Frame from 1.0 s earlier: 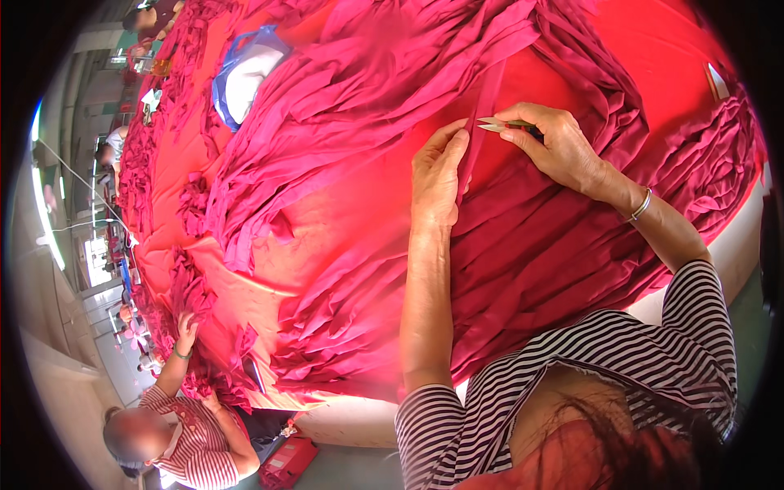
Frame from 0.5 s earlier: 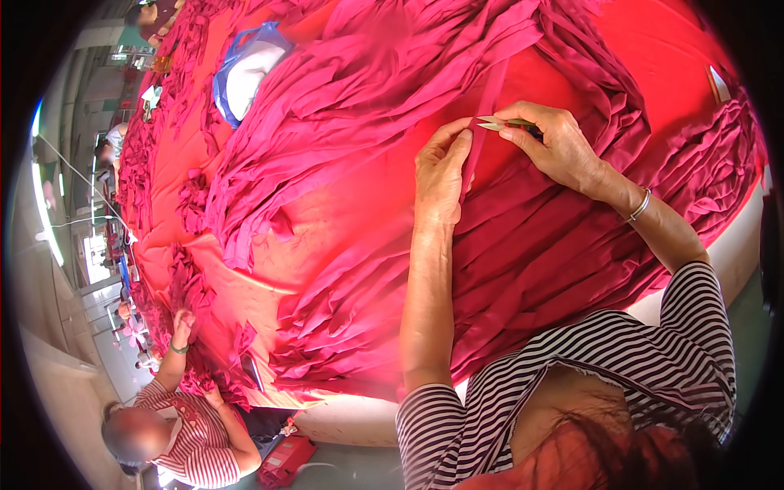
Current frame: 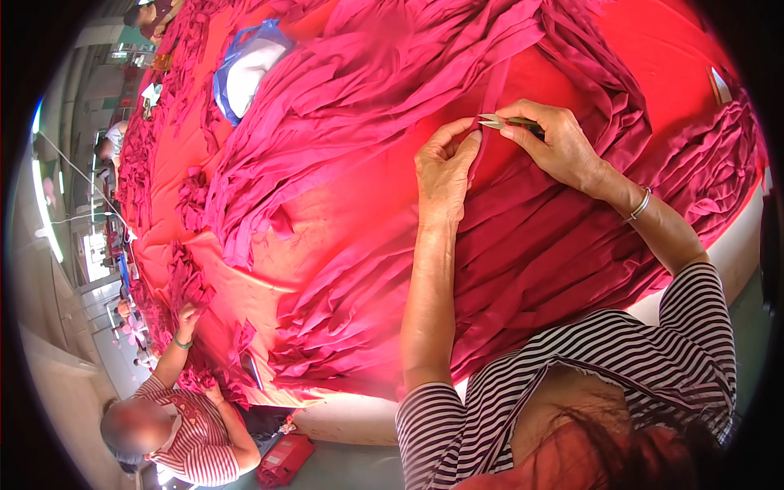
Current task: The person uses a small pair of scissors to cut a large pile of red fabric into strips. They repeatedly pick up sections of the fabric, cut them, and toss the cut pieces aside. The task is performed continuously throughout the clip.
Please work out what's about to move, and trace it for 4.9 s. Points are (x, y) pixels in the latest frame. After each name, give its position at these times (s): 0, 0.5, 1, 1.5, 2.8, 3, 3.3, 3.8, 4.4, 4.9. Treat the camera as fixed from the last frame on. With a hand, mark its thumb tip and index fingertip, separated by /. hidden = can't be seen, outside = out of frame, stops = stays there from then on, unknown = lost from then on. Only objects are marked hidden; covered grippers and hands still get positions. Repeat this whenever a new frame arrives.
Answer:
small thread scissors: (506, 121) (502, 120) (522, 97) (531, 108) (536, 91) (530, 97) (472, 107) (477, 136) (503, 160) (514, 126)
red fabric strip: (481, 135) (481, 136) (503, 130) (506, 151) hidden hidden hidden hidden hidden hidden
red fabric strip: hidden hidden hidden hidden (471, 117) (463, 118) (437, 131) (445, 161) (465, 171) (477, 149)
left hand: (479, 135)/(476, 122) (477, 135)/(475, 123) (502, 146)/(489, 151) (483, 179)/(454, 181) (434, 171)/(417, 154) (441, 147)/(427, 139) (436, 154)/(431, 148) (448, 170)/(428, 158) (462, 144)/(464, 146) (470, 161)/(461, 141)
right hand: (507, 129)/(501, 119) (502, 125)/(497, 115) (510, 108)/(506, 104) (527, 116)/(531, 117) (535, 96)/(541, 90) (531, 103)/(539, 97) (476, 113)/(474, 107) (480, 143)/(478, 134) (498, 154)/(500, 148) (515, 135)/(506, 121)

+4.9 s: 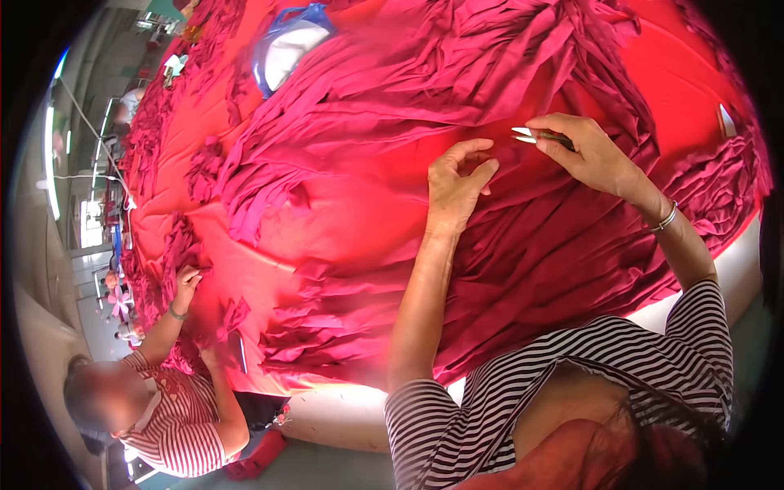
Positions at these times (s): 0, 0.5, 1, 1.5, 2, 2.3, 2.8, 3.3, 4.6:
small thread scissors: (539, 136) (523, 156) (528, 153) (521, 151) (525, 151) (526, 160) (516, 173) (515, 183) (490, 171)
red fabric strip: (502, 153) (500, 171) (502, 171) (504, 167) (503, 168) (501, 174) (491, 189) (484, 189) (474, 166)
left hand: (494, 163)/(487, 145) (495, 173)/(485, 140) (497, 173)/(487, 140) (498, 175)/(490, 141) (498, 181)/(486, 141) (492, 183)/(483, 139) (485, 195)/(462, 152) (478, 169)/(478, 167) (466, 157)/(480, 162)
right hand: (540, 144)/(532, 131) (527, 160)/(523, 153) (529, 153)/(526, 149) (525, 155)/(521, 151) (529, 153)/(521, 145) (525, 165)/(518, 155) (519, 177)/(513, 172) (518, 187)/(513, 179) (498, 172)/(493, 168)

